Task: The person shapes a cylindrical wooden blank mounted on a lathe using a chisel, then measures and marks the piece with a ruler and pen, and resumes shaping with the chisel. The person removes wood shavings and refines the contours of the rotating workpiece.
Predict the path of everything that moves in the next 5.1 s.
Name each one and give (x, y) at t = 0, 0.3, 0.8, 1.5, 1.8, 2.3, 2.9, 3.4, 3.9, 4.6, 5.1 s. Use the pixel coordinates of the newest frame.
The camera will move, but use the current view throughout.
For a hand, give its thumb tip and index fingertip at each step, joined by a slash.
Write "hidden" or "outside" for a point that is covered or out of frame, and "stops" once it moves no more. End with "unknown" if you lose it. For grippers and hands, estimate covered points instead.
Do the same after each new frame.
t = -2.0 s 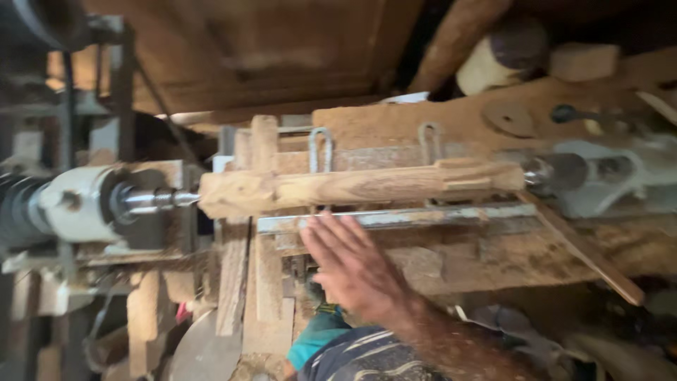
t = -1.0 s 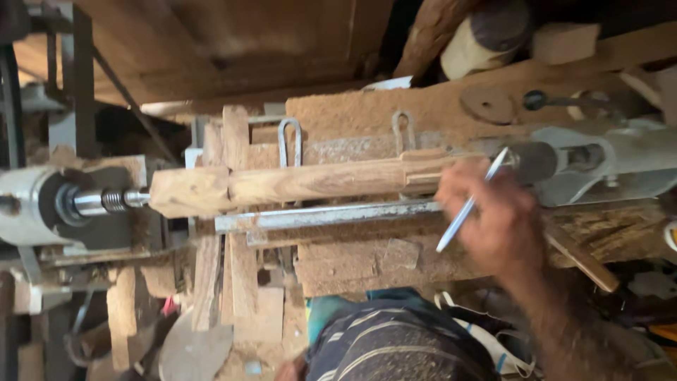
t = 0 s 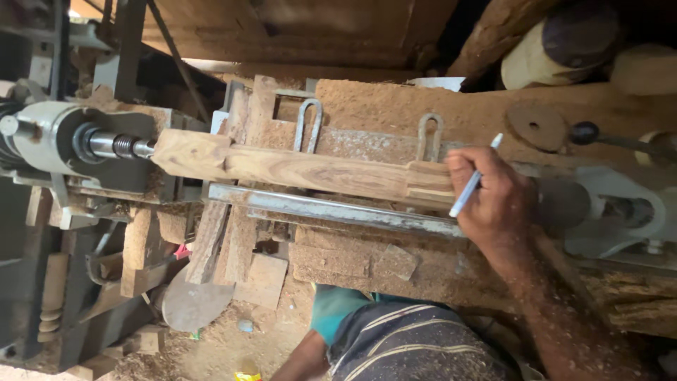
blue and white pen: (475, 178) (477, 194) (437, 309) (553, 200) (534, 181) (532, 183) (555, 212) (554, 215) (575, 210) (549, 186) (524, 188)
blue and white tape measure: hidden (279, 326) (367, 303) (296, 152) (305, 144) (309, 139) (309, 144) (311, 144) (312, 141) (309, 141) (316, 137)
left hand: (337, 344)/(342, 317) (293, 319)/(292, 289) (362, 329)/(381, 252) (313, 155)/(305, 141) (316, 148)/(305, 138) (326, 146)/(310, 141) (322, 143)/(310, 144) stops
right hand: (449, 157)/(458, 153) (445, 186)/(457, 174) (403, 292)/(386, 291) (509, 190)/(513, 183) (505, 170)/(510, 156) (506, 170)/(510, 158) (529, 189)/(503, 185) (510, 190)/(503, 191) (525, 188)/(517, 188) (526, 160)/(528, 143) (498, 177)/(503, 163)

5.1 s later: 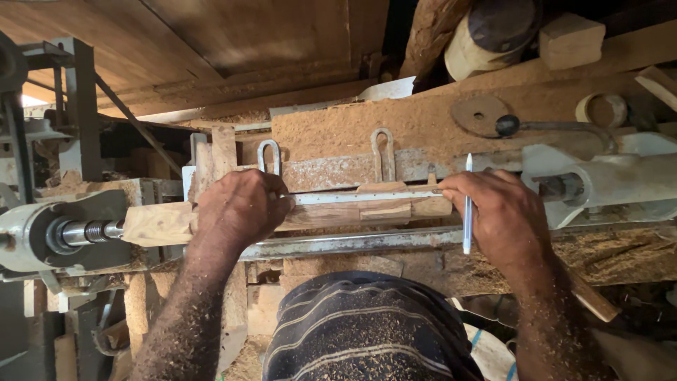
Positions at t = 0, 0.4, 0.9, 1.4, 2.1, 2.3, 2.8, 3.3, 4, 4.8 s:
blue and white pen: (468, 204) (506, 213) (476, 219) (476, 217) (470, 209) (471, 209) (473, 210) (476, 205) (476, 216) (514, 207)
right hand: (445, 198)/(445, 185) (473, 199)/(459, 197) (433, 211)/(438, 207) (433, 211)/(440, 208) (440, 198)/(442, 187) (445, 198)/(445, 187) (447, 199)/(447, 187) (445, 196)/(447, 178) (434, 212)/(441, 206) (467, 196)/(463, 197)

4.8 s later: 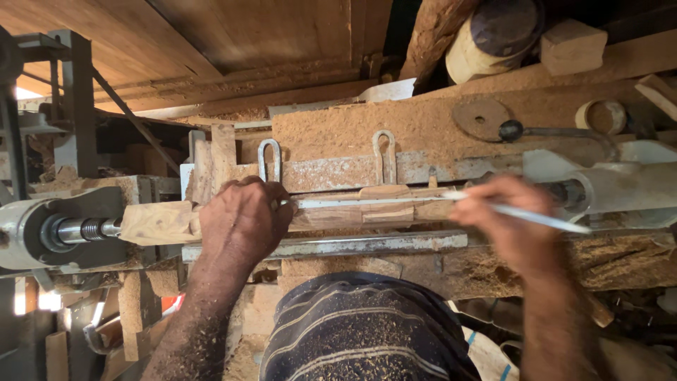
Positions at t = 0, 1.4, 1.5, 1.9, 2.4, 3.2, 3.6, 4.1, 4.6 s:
blue and white pen: (515, 213) (408, 235) (406, 231) (405, 228) (439, 228) (431, 224) (394, 227) stops
blue and white tape measure: (280, 204) (224, 223) (225, 222) (225, 221) (234, 214) stops
left hand: (286, 203)/(282, 200) (236, 216)/(234, 215) (236, 215)/(233, 213) (240, 215)/(233, 212) (239, 214)/(236, 211) stops
right hand: (468, 201)/(465, 202) (384, 223)/(385, 204) (384, 217)/(383, 202) (385, 213)/(385, 202) (409, 204)/(399, 188) (403, 210)/(393, 210) (361, 223)/(366, 219) stops

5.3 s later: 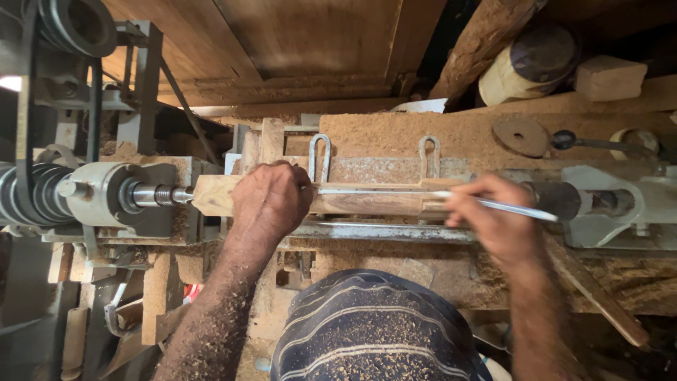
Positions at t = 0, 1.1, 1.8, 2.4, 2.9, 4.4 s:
blue and white pen: (495, 205) (396, 269) (313, 192) (291, 201) (272, 190) (313, 200)
blue and white tape measure: (303, 189) (182, 203) (164, 175) (173, 170) (171, 169) (166, 168)
left hand: (304, 184)/(303, 185) (191, 202)/(185, 195) (174, 169)/(171, 167) (174, 166)/(171, 166) (171, 163)/(169, 165) (168, 164)/(166, 165)
right hand: (455, 195)/(454, 199) (365, 249)/(371, 231) (293, 181)/(297, 171) (270, 186)/(267, 185) (243, 182)/(250, 178) (283, 193)/(287, 191)

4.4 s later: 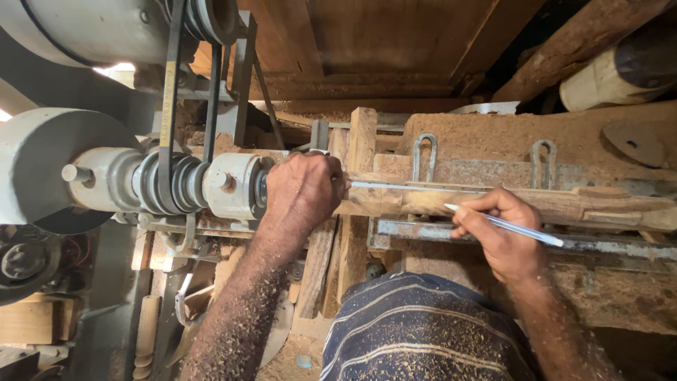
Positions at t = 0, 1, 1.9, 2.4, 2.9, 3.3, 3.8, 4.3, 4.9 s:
blue and white pen: (504, 224) (503, 237) (491, 241) (484, 241) (476, 242) (479, 238) (487, 228) (484, 221) (484, 219)
right hand: (463, 215)/(464, 212) (465, 220)/(467, 218) (457, 221)/(461, 217) (450, 223)/(454, 217) (438, 224)/(447, 220) (442, 218)/(447, 214) (449, 207)/(459, 201) (445, 201)/(454, 197) (444, 200)/(453, 196)

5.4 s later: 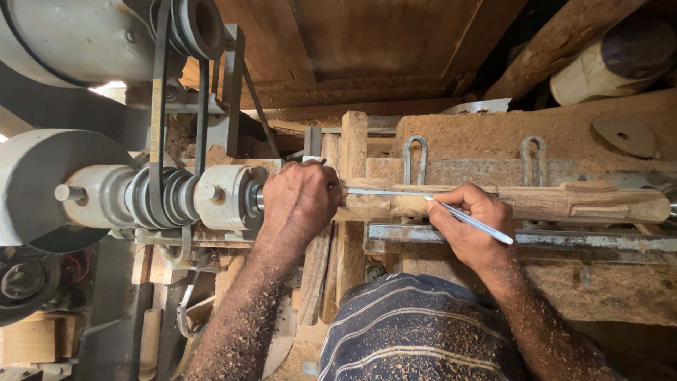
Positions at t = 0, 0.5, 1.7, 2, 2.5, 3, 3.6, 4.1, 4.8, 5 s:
blue and white pen: (469, 220) (471, 220) (643, 309) outside outside (673, 231) (662, 246) (627, 233) stops
blue and white tape measure: (333, 189) (334, 191) (429, 208) (449, 204) (458, 199) (456, 199) (450, 200) stops
partly turned wooden blank: (488, 201) (488, 201) (488, 201) (488, 201) (488, 201) (495, 208) (509, 207) stops
left hand: (340, 188)/(331, 186) (341, 189)/(332, 186) (444, 205)/(433, 204) (463, 205)/(448, 201) (458, 200)/(444, 196) (453, 200)/(442, 197) (461, 199)/(448, 196) (458, 198)/(444, 197) stops
right hand: (430, 204)/(439, 200) (432, 208)/(439, 206) (588, 280)/(597, 274) outside (647, 210)/(649, 192) (645, 206)/(646, 192) (619, 226)/(617, 219) (580, 220)/(588, 212) stops

